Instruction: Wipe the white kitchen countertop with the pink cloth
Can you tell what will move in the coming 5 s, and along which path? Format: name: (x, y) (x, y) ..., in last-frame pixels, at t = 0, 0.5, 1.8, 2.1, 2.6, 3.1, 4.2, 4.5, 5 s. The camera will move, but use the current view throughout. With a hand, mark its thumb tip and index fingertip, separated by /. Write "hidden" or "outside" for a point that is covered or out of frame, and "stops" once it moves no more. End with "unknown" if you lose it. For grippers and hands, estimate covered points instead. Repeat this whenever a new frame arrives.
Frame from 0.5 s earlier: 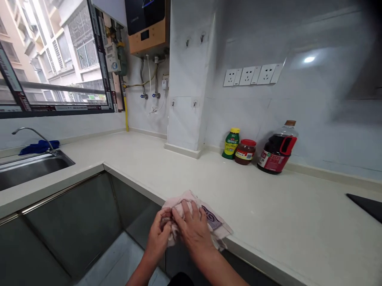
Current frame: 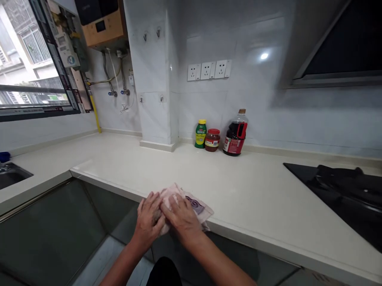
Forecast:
pink cloth with purple band: (182, 207) (245, 238) (299, 253) (201, 216) (326, 264) (260, 237) (223, 198) (211, 190) (183, 175)
left hand: (160, 214)/(164, 199) (188, 187)/(189, 184) (190, 190)/(188, 185) (188, 189)/(187, 185) (189, 190)/(187, 186) (190, 192)/(188, 186) (203, 182)/(201, 184) (190, 154)/(186, 164) (172, 146)/(166, 153)
right hand: (168, 212)/(159, 203) (241, 240)/(236, 228) (296, 252)/(296, 240) (196, 214)/(197, 207) (329, 263)/(328, 251) (258, 241)/(259, 229) (235, 188)/(230, 186) (215, 182)/(217, 182) (206, 156)/(204, 162)

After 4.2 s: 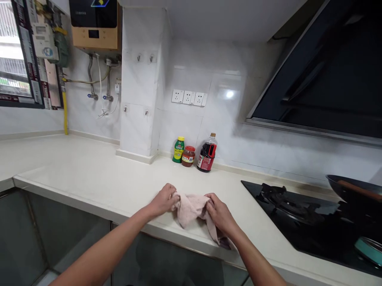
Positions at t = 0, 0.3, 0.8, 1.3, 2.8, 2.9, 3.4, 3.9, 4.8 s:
pink cloth with purple band: (196, 212) (186, 205) (162, 190) (192, 180) (177, 205) (178, 202) (201, 198) (204, 207) (347, 265)
left hand: (180, 197)/(178, 199) (170, 169)/(165, 179) (155, 160)/(147, 166) (171, 157)/(168, 166) (146, 224)/(152, 207) (150, 206)/(153, 200) (171, 171)/(163, 177) unknown
right hand: (206, 202)/(203, 200) (190, 197)/(192, 196) (184, 172)/(182, 177) (213, 179)/(212, 174) (207, 207)/(203, 203) (209, 197)/(205, 196) (230, 180)/(228, 189) (184, 211)/(189, 196) outside

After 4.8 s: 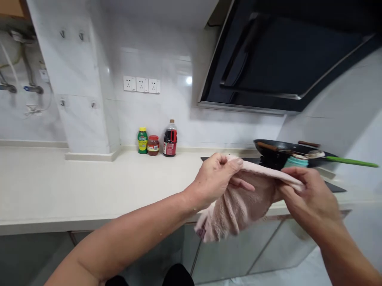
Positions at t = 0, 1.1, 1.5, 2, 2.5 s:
pink cloth with purple band: (242, 197) (172, 170) (168, 184) (136, 203) (167, 197)
right hand: (279, 184)/(282, 173) (188, 147)/(184, 148) (184, 186)/(181, 184) (120, 204)/(126, 188) (160, 193)/(160, 185)

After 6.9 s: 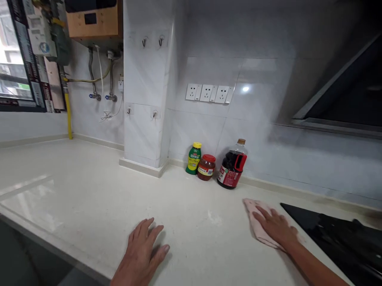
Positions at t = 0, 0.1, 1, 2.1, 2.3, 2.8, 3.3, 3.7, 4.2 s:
pink cloth with purple band: (265, 223) (259, 223) (204, 216) outside outside outside outside outside outside
left hand: (161, 247)/(163, 231) (162, 247)/(164, 231) (156, 239)/(158, 222) (162, 243)/(161, 231) (162, 241)/(163, 230) (159, 233)/(160, 220) (164, 239)/(163, 229) (165, 241)/(164, 229) (163, 237)/(162, 230)

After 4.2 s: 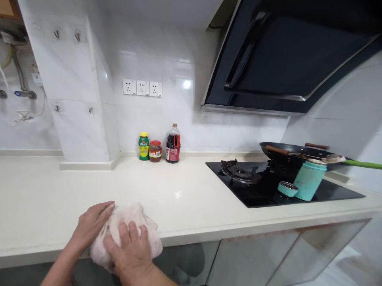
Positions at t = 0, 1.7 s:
pink cloth with purple band: (128, 235) (141, 236)
left hand: (113, 207)/(115, 206) (123, 229)/(124, 213)
right hand: (111, 258)/(106, 237) (122, 256)/(118, 235)

